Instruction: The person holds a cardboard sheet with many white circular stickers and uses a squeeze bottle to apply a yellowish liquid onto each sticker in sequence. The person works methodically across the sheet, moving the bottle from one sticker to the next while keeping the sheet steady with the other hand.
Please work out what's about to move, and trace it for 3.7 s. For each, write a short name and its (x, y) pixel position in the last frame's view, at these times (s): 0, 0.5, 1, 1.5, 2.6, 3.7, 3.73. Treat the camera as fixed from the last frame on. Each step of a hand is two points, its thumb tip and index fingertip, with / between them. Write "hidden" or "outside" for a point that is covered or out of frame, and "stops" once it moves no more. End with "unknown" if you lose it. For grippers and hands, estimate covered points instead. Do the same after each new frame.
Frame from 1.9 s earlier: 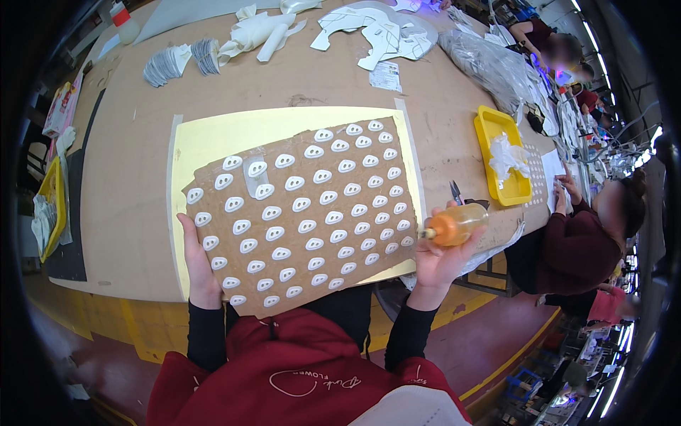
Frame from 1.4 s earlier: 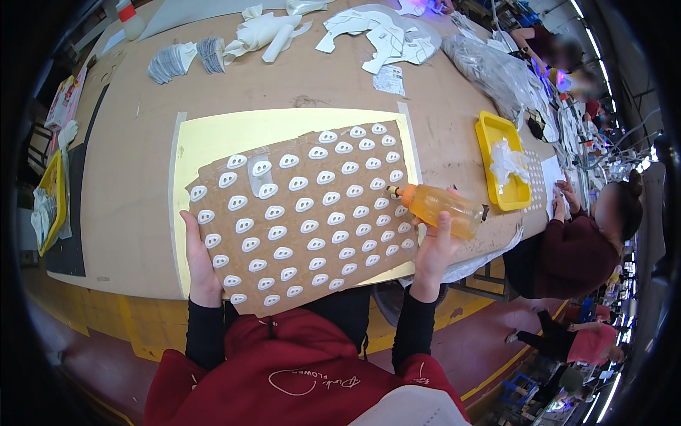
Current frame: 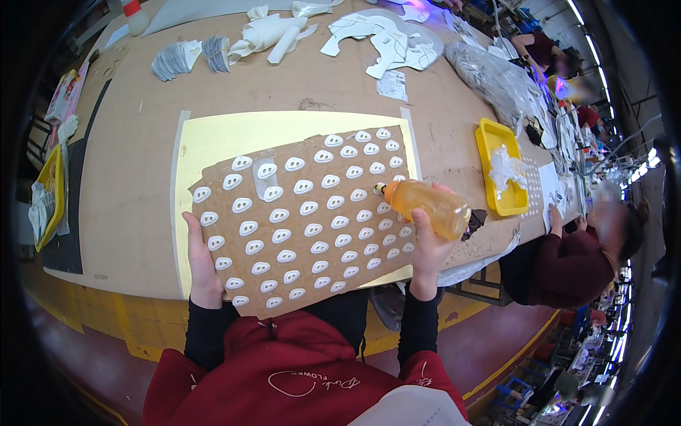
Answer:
squeeze bottle with orange cap: (426, 207) (435, 204) (436, 209) (428, 210) (464, 242) stops
right hand: (410, 209)/(437, 187) (423, 202)/(449, 185) (432, 207)/(448, 190) (443, 208)/(436, 189) (486, 244)/(461, 224) (490, 250)/(463, 229) (490, 250)/(463, 228)

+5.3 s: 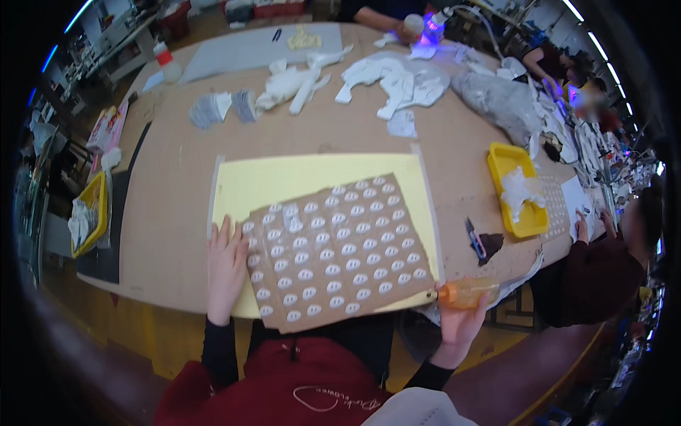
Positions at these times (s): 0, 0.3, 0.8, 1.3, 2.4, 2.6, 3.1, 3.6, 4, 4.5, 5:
squeeze bottle with orange cap: (466, 293) (467, 292) (494, 288) (440, 215) (432, 210) (428, 212) (416, 205) (417, 201) (424, 199) (429, 195) (439, 185)
left hand: (240, 242)/(235, 229) (229, 229)/(236, 216) (222, 231)/(253, 221) (222, 227)/(253, 216) unknown
right hand: (488, 294)/(471, 276) (491, 294)/(474, 276) (511, 300)/(503, 266) (445, 212)/(448, 197) (431, 209)/(444, 192) (423, 214)/(442, 193) (401, 212)/(426, 185) (403, 206)/(426, 180) (411, 202)/(431, 182) (425, 191)/(434, 180) (454, 168)/(424, 172)

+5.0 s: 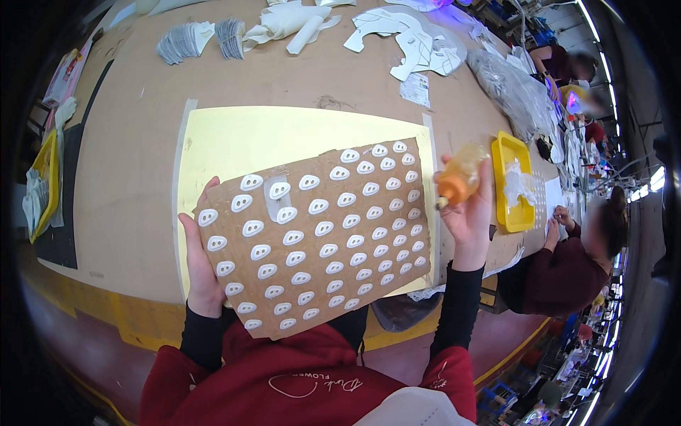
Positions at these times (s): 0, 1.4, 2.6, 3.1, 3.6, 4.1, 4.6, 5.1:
squeeze bottle with orange cap: (462, 176) (442, 185) (440, 152) (448, 153) (447, 161) (486, 172) (461, 173) (450, 169)
right hand: (484, 162)/(446, 156) (429, 188)/(457, 162) (421, 158)/(444, 131) (433, 155)/(449, 135) (438, 160)/(450, 144) (514, 174)/(478, 152) (466, 175)/(473, 151) (443, 171)/(464, 149)

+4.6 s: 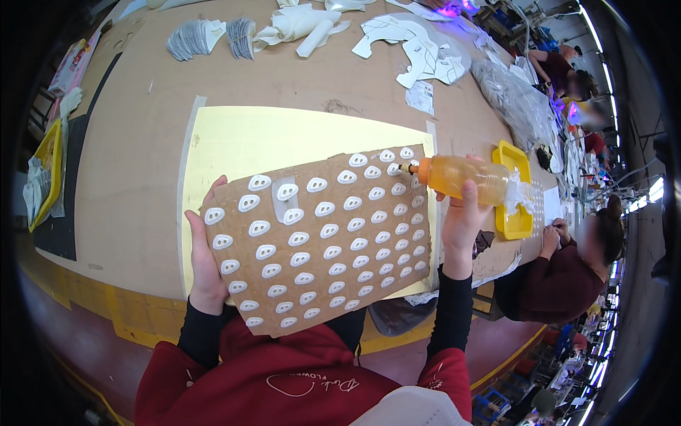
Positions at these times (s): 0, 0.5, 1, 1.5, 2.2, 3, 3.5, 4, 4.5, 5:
squeeze bottle with orange cap: (462, 179) (451, 175) (441, 177) (442, 163) (446, 160) (449, 161) (435, 159) (472, 225) (465, 235) (466, 230)
right hand: (467, 181)/(474, 158) (445, 177)/(466, 156) (423, 181)/(454, 152) (425, 165)/(452, 141) (434, 160)/(455, 138) (444, 159)/(453, 145) (459, 151)/(439, 146) (493, 226)/(470, 210) (487, 237)/(468, 223) (487, 232)/(470, 217)

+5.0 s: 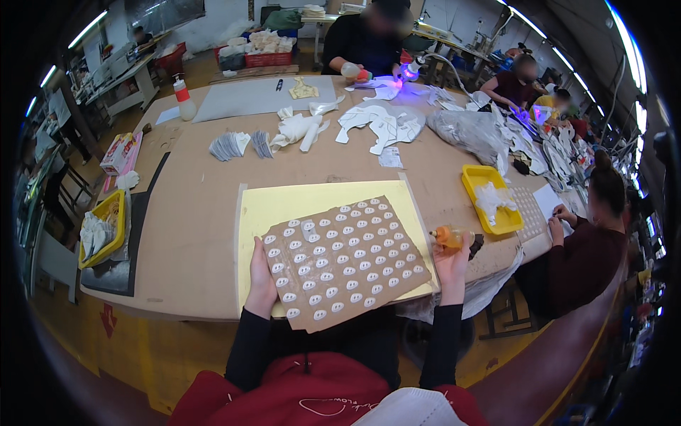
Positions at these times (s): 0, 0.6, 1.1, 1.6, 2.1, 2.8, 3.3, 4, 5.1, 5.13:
cardboard sheet with white stickers: (343, 262) (346, 260) (344, 260) (343, 259) (340, 257) (341, 258) (341, 259) (334, 238) hidden hidden
squeeze bottle with orange cap: (451, 237) (456, 234) (455, 233) (451, 238) (480, 256) (425, 192) (451, 231) (498, 293) (435, 267) (435, 268)
left hand: (256, 238)/(280, 231) (271, 237)/(297, 231) (271, 237)/(295, 232) (259, 240)/(283, 235) (248, 245)/(270, 235) (253, 254)/(278, 243) (246, 250)/(264, 238) (237, 242)/(260, 231) unknown
right hand: (468, 232)/(450, 227) (473, 228)/(456, 222) (469, 228)/(454, 222) (466, 234)/(449, 228) (498, 258)/(483, 237) (429, 189)/(429, 176) (462, 228)/(459, 213) (521, 296)/(502, 275) (440, 264)/(447, 255) (439, 265)/(446, 255)

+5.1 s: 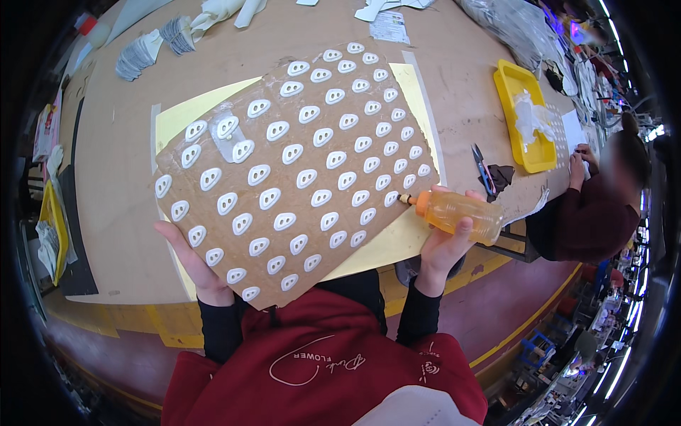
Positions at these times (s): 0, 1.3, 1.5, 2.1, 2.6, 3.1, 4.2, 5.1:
squeeze bottle with orange cap: (458, 214) (445, 227) (450, 225) (448, 217) (443, 228) (446, 216) (453, 187) (456, 196)
right hand: (467, 218)/(474, 192) (445, 239)/(460, 200) (462, 235)/(464, 200) (461, 222)/(459, 193) (432, 239)/(460, 203) (426, 225)/(462, 192) (437, 184)/(458, 166) (464, 198)/(474, 174)

